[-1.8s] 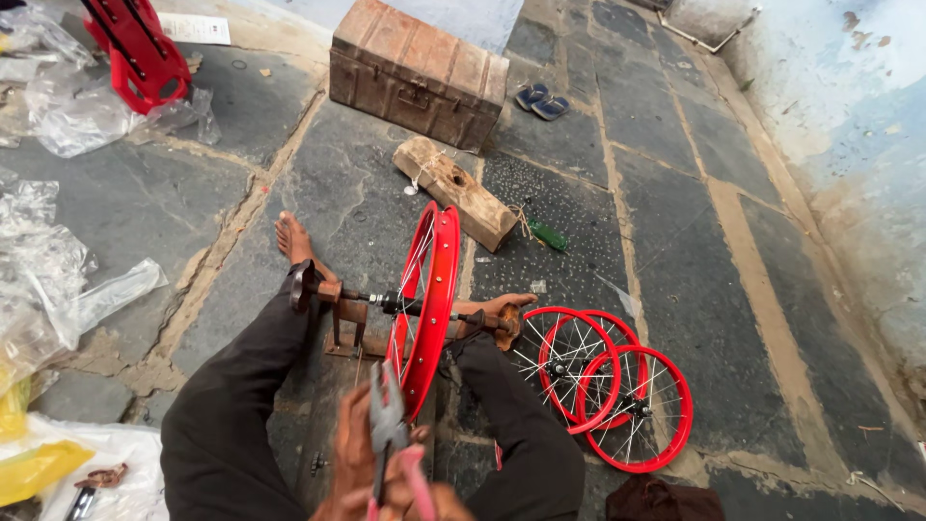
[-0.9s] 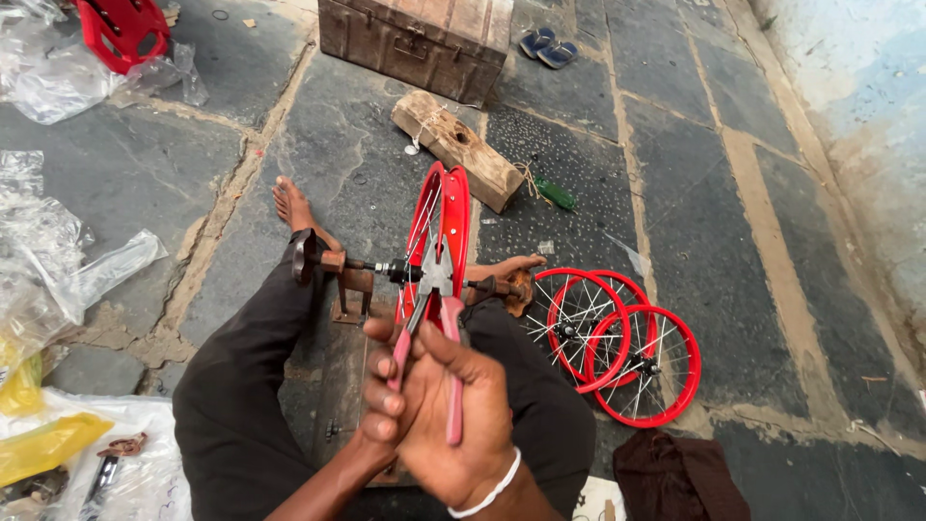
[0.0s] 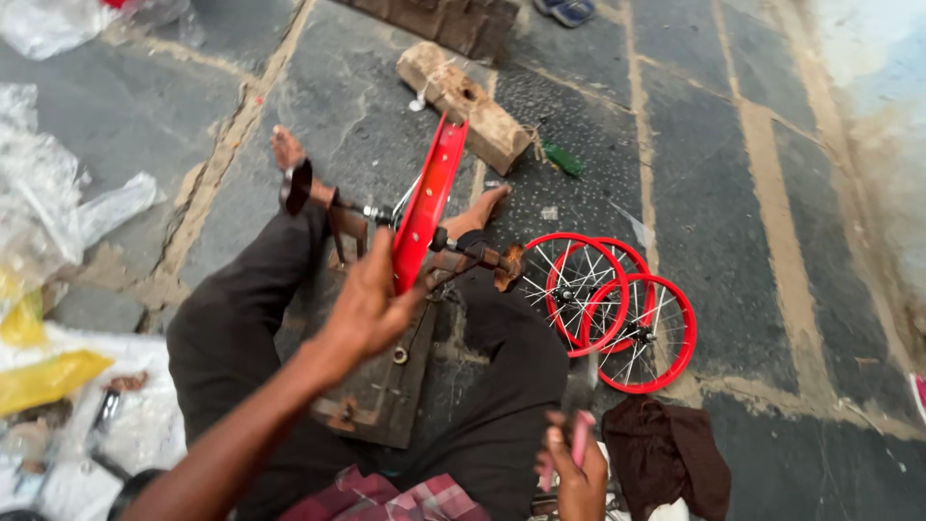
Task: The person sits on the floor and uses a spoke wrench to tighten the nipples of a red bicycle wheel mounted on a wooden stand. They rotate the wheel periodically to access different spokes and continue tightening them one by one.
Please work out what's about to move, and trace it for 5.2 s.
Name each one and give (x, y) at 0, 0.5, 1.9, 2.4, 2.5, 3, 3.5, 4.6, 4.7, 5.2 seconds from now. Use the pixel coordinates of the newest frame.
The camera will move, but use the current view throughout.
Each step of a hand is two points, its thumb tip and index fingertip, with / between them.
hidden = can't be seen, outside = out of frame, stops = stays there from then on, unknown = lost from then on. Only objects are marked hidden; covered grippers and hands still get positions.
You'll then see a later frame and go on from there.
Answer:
red spoked bicycle wheel: (427, 210) (427, 223) (391, 254) (388, 261) (388, 260) (390, 258) (384, 247) (390, 249) stops
small round metal spoke wrench: hidden hidden (405, 409) (371, 382) (368, 379) (337, 370) (365, 362) (375, 302) (361, 317) (360, 316)
left hand: (425, 280)/(397, 249) (431, 229)/(395, 188) (347, 274)/(337, 264) (360, 267)/(344, 275) (360, 266)/(343, 272) (357, 263)/(342, 268) (340, 286)/(325, 271) (324, 319)/(313, 320) (324, 317)/(314, 317) (330, 312)/(326, 319)
right hand: (552, 439)/(547, 419) (574, 415)/(579, 413) (403, 416)/(400, 418) (366, 391)/(368, 387) (352, 386)/(364, 379) (312, 368)/(336, 360) (348, 374)/(358, 357) (361, 325)/(385, 288) (358, 340)/(365, 294) (362, 326)/(339, 295)

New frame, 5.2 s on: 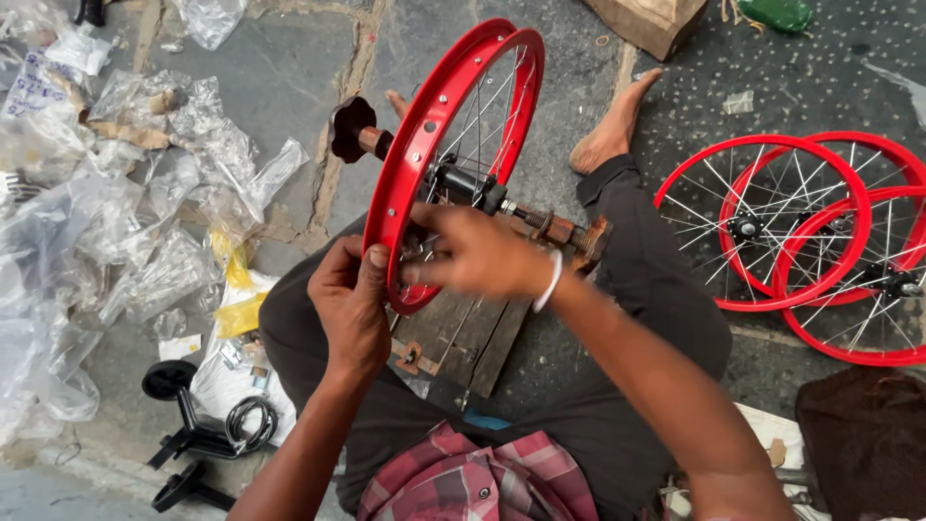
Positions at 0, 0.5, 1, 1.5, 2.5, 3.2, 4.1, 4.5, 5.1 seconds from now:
small round metal spoke wrench: (420, 249) (413, 237) (421, 222) (407, 218) (402, 240) (415, 220) (438, 198) (429, 225) (434, 216)
left hand: (378, 250)/(387, 253) (380, 229)/(392, 230) (362, 210)/(379, 214) (360, 226)/(367, 225) (365, 237)/(373, 226) (384, 228)/(394, 212) (395, 211)/(394, 210) (389, 221)/(393, 219) (397, 220)/(412, 202)
right hand: (420, 261)/(395, 227) (410, 246)/(424, 228) (420, 237)/(432, 209) (405, 237)/(425, 210) (406, 250)/(403, 209) (405, 229)/(421, 202) (429, 220)/(447, 188) (426, 231)/(429, 198) (417, 231)/(437, 221)

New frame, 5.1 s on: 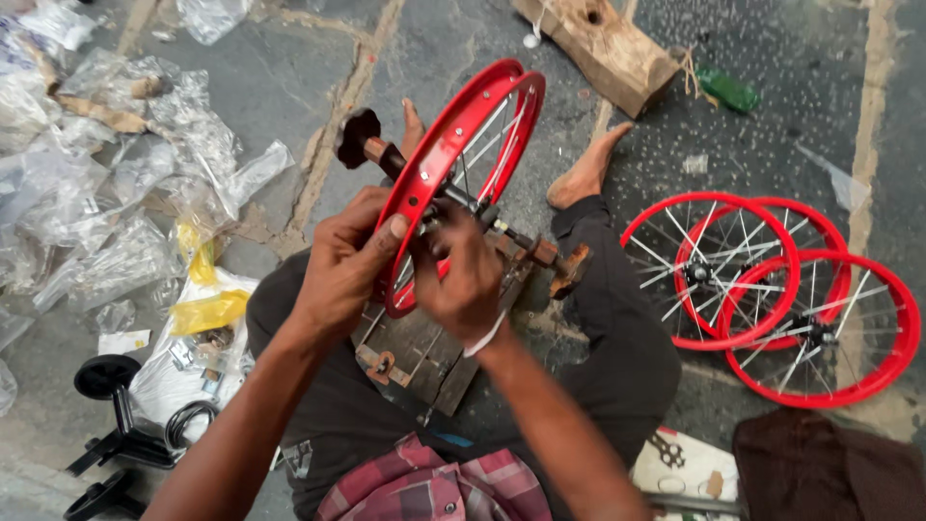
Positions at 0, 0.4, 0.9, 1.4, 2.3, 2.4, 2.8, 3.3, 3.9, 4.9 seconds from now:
red spoked bicycle wheel: (459, 185) (457, 173) (461, 173) (458, 171) (450, 167) (444, 158) (400, 234) (400, 234) (451, 153) (474, 148)
small round metal spoke wrench: (431, 220) (428, 220) (423, 217) (415, 229) (440, 201) (449, 188) (539, 236) (540, 241) (459, 204) (458, 194)
left hand: (400, 217)/(414, 204) (390, 222)/(399, 215) (393, 214)/(385, 214) (388, 222)/(394, 214) (441, 331)/(437, 313) (492, 411)/(495, 398) (487, 474)/(483, 462) (484, 433)/(480, 425) (383, 195)/(372, 185) (413, 199)/(419, 196)
right hand: (413, 232)/(434, 224) (417, 241)/(437, 219) (415, 216)/(400, 187) (414, 236)/(422, 218) (431, 214)/(437, 188) (443, 205)/(447, 185) (543, 251)/(543, 244) (546, 260)/(546, 250) (453, 228)/(473, 194) (443, 218)/(465, 190)

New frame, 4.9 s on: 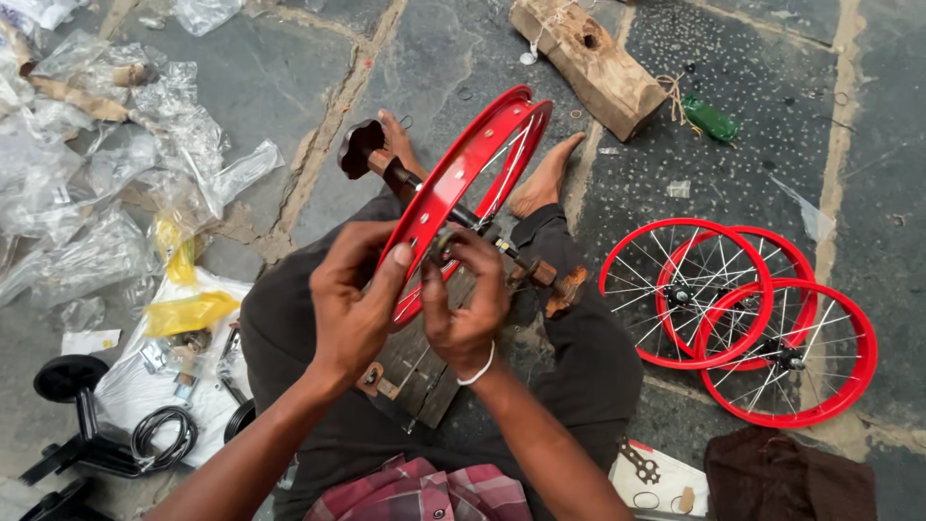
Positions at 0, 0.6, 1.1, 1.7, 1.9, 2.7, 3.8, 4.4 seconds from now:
small round metal spoke wrench: (446, 243) (428, 264) (422, 261) (426, 256) (423, 263) (418, 276) (428, 246) (421, 253)
left hand: (403, 248)/(408, 243) (394, 257)/(386, 254) (398, 251)/(393, 241) (385, 256)/(378, 255) (388, 251)/(379, 257) (387, 260)/(385, 269) (384, 243)/(378, 258) (385, 257)/(379, 246)
right hand: (430, 265)/(452, 240) (406, 269)/(416, 239) (414, 267)/(420, 230) (441, 260)/(432, 229) (428, 262)/(430, 238) (412, 280)/(417, 253) (419, 259)/(436, 228) (418, 265)/(418, 236)

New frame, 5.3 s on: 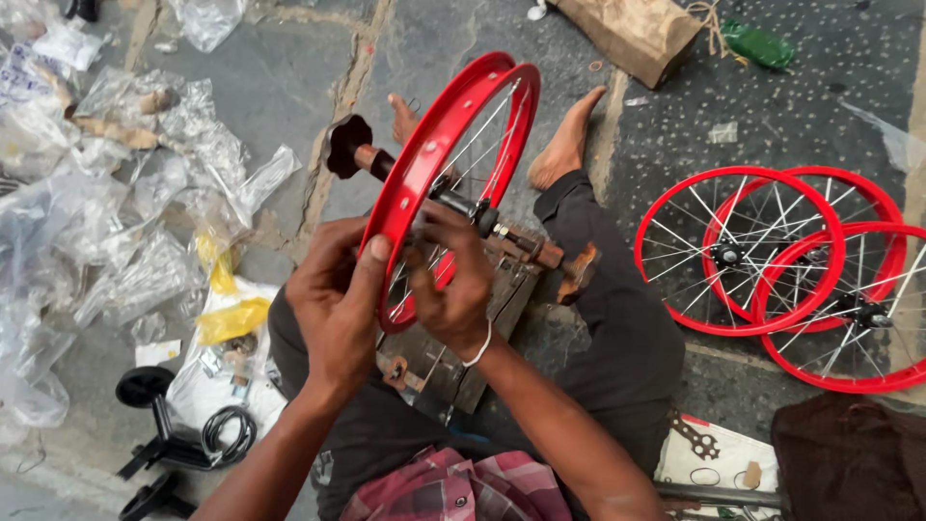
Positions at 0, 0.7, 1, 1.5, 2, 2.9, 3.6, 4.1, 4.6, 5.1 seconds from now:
red spoked bicycle wheel: (450, 188) (445, 194) (455, 194) (449, 185) (447, 186) (446, 183) (493, 184) (465, 181) (451, 184) (456, 192)
small round metal spoke wrench: (420, 229) (414, 236) (430, 239) (425, 244) (427, 242) (432, 251) (494, 242) (480, 245) (465, 248) (449, 251)
left hand: (380, 244)/(379, 225) (382, 245)/(395, 234) (395, 236)/(403, 233) (390, 238)/(403, 233) (395, 237)/(382, 228) (386, 244)/(382, 226) (508, 220)/(493, 202) (513, 218)/(500, 205) (419, 228)/(401, 217) (417, 239)/(422, 245)
right hand: (409, 254)/(425, 226) (415, 262)/(418, 242) (410, 255)/(427, 245) (420, 253)/(437, 231) (415, 251)/(414, 219) (419, 265)/(438, 240) (481, 254)/(470, 210) (464, 237)/(456, 195) (461, 251)/(458, 218) (442, 257)/(448, 220)

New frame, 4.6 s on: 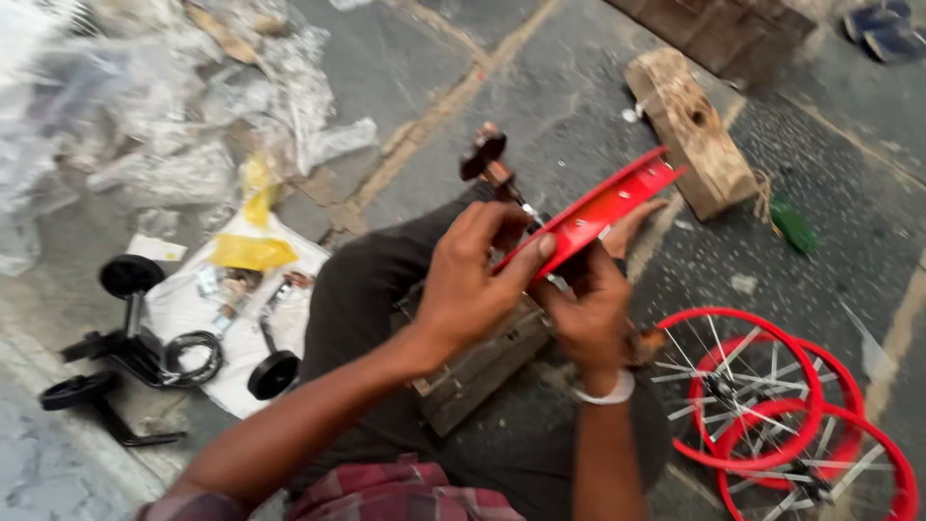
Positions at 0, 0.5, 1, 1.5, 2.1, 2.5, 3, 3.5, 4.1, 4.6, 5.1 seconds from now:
red spoked bicycle wheel: (586, 220) (575, 227) (578, 236) (580, 229) (575, 225) (572, 233) (577, 227) (578, 238) (576, 233) (572, 233) (580, 236)
small round metal spoke wrench: (548, 275) (536, 272) (523, 275) (560, 249) (528, 252) (530, 250) (533, 247) (543, 256) (557, 267) (536, 262) (533, 272)
left hand: (542, 244)/(524, 226) (528, 251)/(518, 257) (515, 252)/(507, 264) (518, 242)/(508, 241) (519, 229)/(506, 227) (512, 240)/(502, 224) (513, 242)/(510, 228) (523, 250)/(528, 234) (507, 239)/(498, 238) (508, 244)/(501, 242) (522, 248)/(531, 245)
right hand: (542, 276)/(551, 247) (528, 275)/(548, 245) (513, 276)/(529, 247) (547, 260)/(562, 243) (519, 249)/(523, 224) (535, 246)/(529, 222) (530, 250)/(531, 234) (504, 251)/(534, 240) (535, 272)/(569, 260) (523, 270)/(547, 238) (519, 273)/(547, 257)

